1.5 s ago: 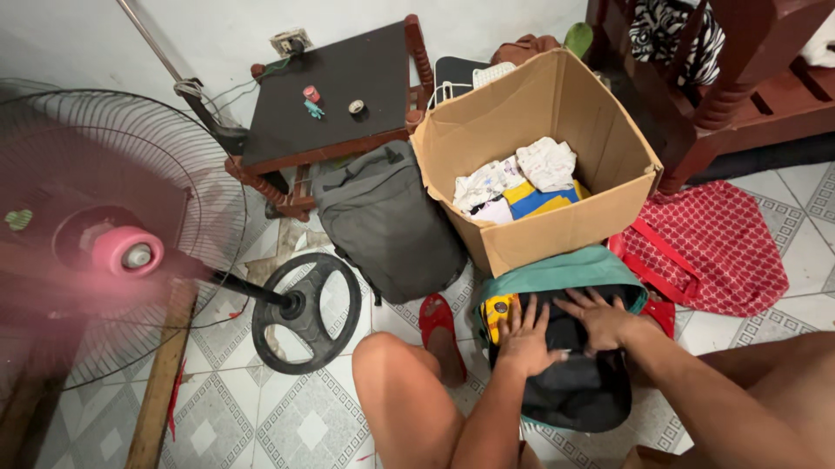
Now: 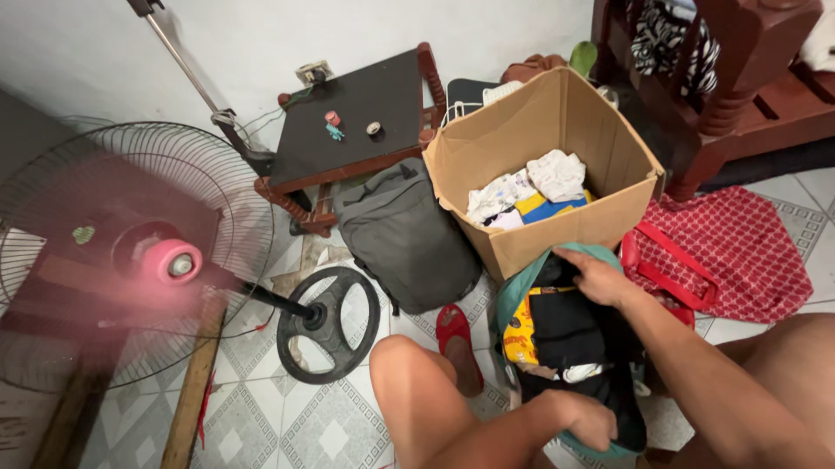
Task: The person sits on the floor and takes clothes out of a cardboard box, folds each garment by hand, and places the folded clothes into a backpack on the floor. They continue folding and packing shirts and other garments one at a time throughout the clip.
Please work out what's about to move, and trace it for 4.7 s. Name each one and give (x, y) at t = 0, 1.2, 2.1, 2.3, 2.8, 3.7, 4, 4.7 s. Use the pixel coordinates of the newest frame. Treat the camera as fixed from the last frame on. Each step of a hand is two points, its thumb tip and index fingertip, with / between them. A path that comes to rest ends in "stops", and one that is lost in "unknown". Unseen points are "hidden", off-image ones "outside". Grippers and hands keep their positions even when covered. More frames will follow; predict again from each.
white dinosaur-print pants: (497, 197) (497, 197) (497, 197) (497, 197) (493, 204) (533, 177) (507, 205) (538, 189)
teal backpack with black lining: (570, 349) (564, 325) stops
left hand: (606, 449)/(609, 449) (528, 259)/(533, 249) (569, 282)/(540, 291) (566, 285)/(544, 296) (564, 295)/(553, 302) (510, 203)/(516, 182) (484, 200)/(501, 177) (448, 178)/(457, 168)
right hand: (579, 280)/(556, 248) (557, 251)/(546, 222) (564, 249)/(545, 247) (544, 223)/(535, 218) (510, 222)/(496, 219) (575, 158)/(577, 150) (542, 197)/(534, 193) (603, 151)/(581, 141)

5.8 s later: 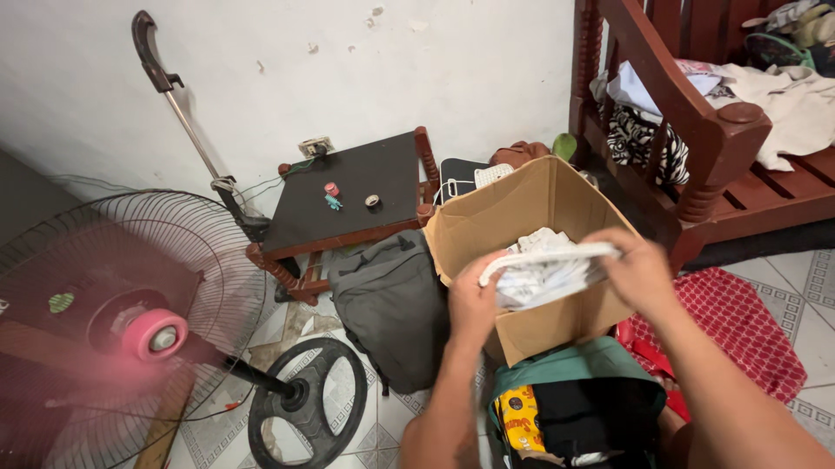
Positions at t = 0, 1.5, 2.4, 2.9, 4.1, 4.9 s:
white dinosaur-print pants: (547, 275) (540, 273) (544, 268) (542, 279) (551, 288) (560, 293)
left hand: (504, 271)/(506, 253) (490, 270)/(487, 257) (485, 267)/(484, 258) (500, 270)/(508, 267) (508, 312)/(515, 291) (541, 307)/(559, 300)
right hand: (594, 259)/(580, 247) (596, 244)/(582, 232) (598, 240)/(588, 227) (583, 253)/(583, 248) (619, 257)/(603, 253) (567, 270)/(553, 271)

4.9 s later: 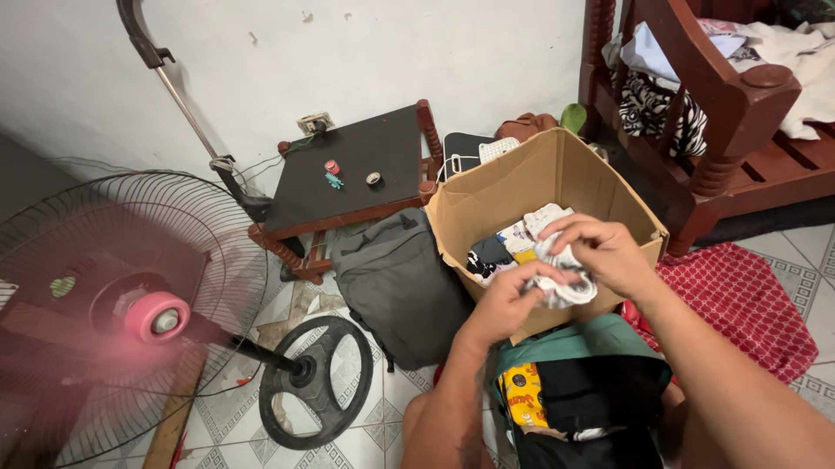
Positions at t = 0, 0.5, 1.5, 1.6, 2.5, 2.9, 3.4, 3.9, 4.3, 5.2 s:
white dinosaur-print pants: (562, 276) (554, 277) (541, 276) (541, 271) (530, 245) (523, 197) (525, 193) (544, 196) (532, 204) (617, 127)
left hand: (543, 291)/(562, 283) (547, 283)/(549, 266) (532, 274)/(538, 263) (528, 270)/(535, 261) (500, 243)/(488, 226) (507, 241)/(499, 230) (510, 239)/(495, 215) (501, 237)/(495, 239) (490, 241)/(485, 241) (495, 264)/(501, 250)
right hand: (571, 251)/(556, 252) (550, 257)/(544, 254) (557, 264)/(550, 246) (564, 253)/(559, 233) (543, 229)/(530, 212) (510, 133)/(486, 118) (546, 109)/(513, 109) (537, 124)/(518, 114) (563, 114)/(527, 124) unknown

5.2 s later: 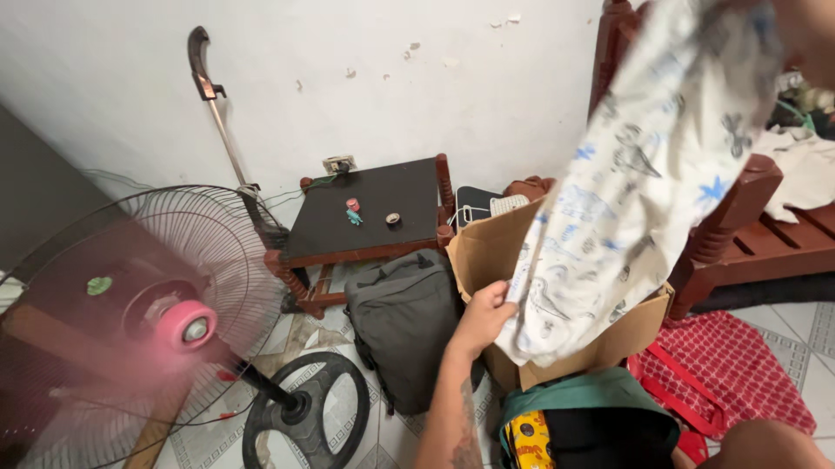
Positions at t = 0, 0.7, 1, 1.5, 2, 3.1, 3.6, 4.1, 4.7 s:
white dinosaur-print pants: (633, 189) (580, 299) (586, 310) (593, 340) (595, 333) (583, 298) (587, 303) (586, 318) (548, 315)
left hand: (517, 302)/(522, 290) (473, 308)/(457, 293) (466, 310)/(454, 296) (476, 334)/(464, 321) (471, 323)/(469, 323) (459, 299)/(451, 288) (452, 293)/(444, 282) (465, 294)/(451, 277) (542, 290)/(517, 263)

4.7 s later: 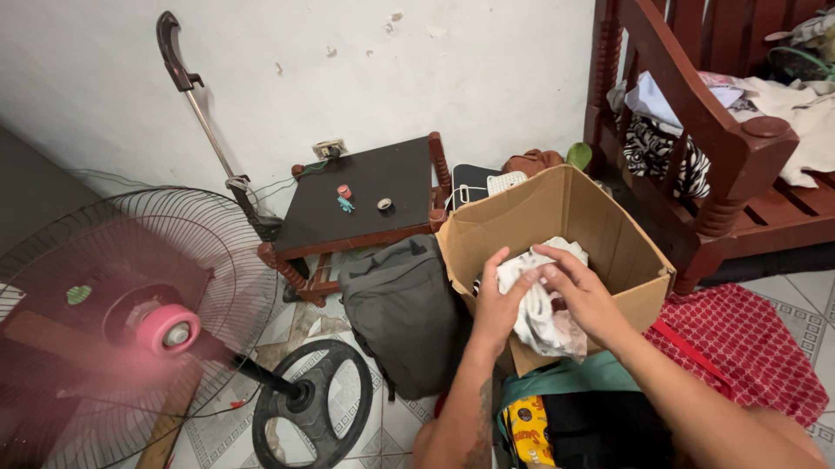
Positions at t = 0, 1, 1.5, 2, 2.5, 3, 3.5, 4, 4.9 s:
white dinosaur-print pants: (541, 306) (558, 318) (569, 292) (537, 279) (549, 278) (551, 293) (549, 284) (575, 305) (558, 300)
left hand: (535, 280)/(509, 251) (533, 289)/(510, 262) (548, 307)/(536, 254) (536, 304)/(492, 248) (526, 323)/(498, 249) (530, 341)/(516, 245) (531, 298)/(484, 243) (527, 290)/(530, 273) (506, 277)/(515, 276)
right hand: (547, 274)/(537, 251) (563, 285)/(557, 279) (584, 264)/(572, 255) (595, 296)/(581, 251) (623, 272)/(616, 242) (581, 267)/(550, 284) (570, 291)/(582, 217) (591, 271)/(586, 261) (578, 273)/(581, 272)

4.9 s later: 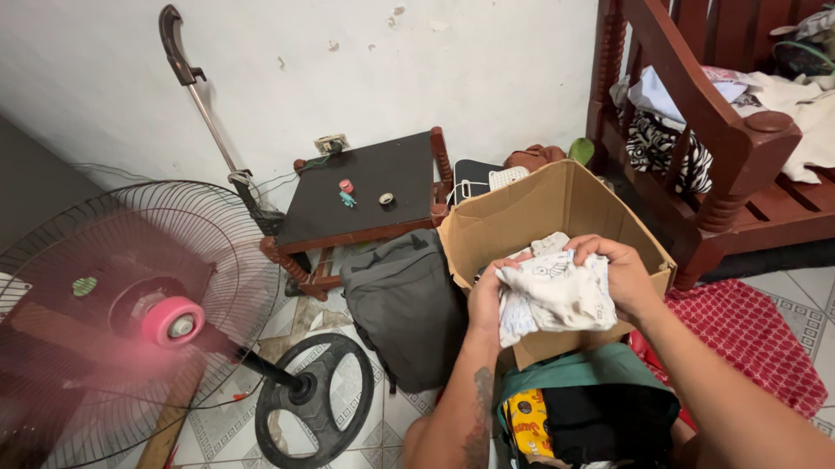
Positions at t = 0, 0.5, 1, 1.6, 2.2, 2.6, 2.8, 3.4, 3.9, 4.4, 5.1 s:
white dinosaur-print pants: (557, 294) (562, 298) (543, 288) (546, 289) (546, 283) (550, 292) (561, 306) (559, 316) (572, 307) (581, 329) (545, 425)
teal backpack with black lining: (587, 410) (587, 410) (587, 410) (587, 410) (587, 410) (587, 410) (587, 410) (587, 410) (587, 410) (587, 410) (549, 392)
left hand: (506, 272)/(515, 270) (558, 305)/(525, 269) (552, 299)/(498, 252) (541, 290)/(519, 257) (528, 280)/(512, 253) (526, 283)/(504, 254) (560, 316)/(523, 267) (570, 313)/(561, 295) (535, 324)/(561, 294) (549, 361)/(552, 327) (510, 373)/(517, 367)
right hand: (578, 267)/(580, 266) (576, 268)/(576, 257) (563, 272)/(581, 248) (577, 251)/(579, 254) (575, 245)/(581, 240) (569, 292)/(559, 257) (575, 299)/(561, 266) (573, 310)/(568, 288) (595, 307)/(576, 279) (601, 329)/(582, 303) (539, 392)/(522, 388)

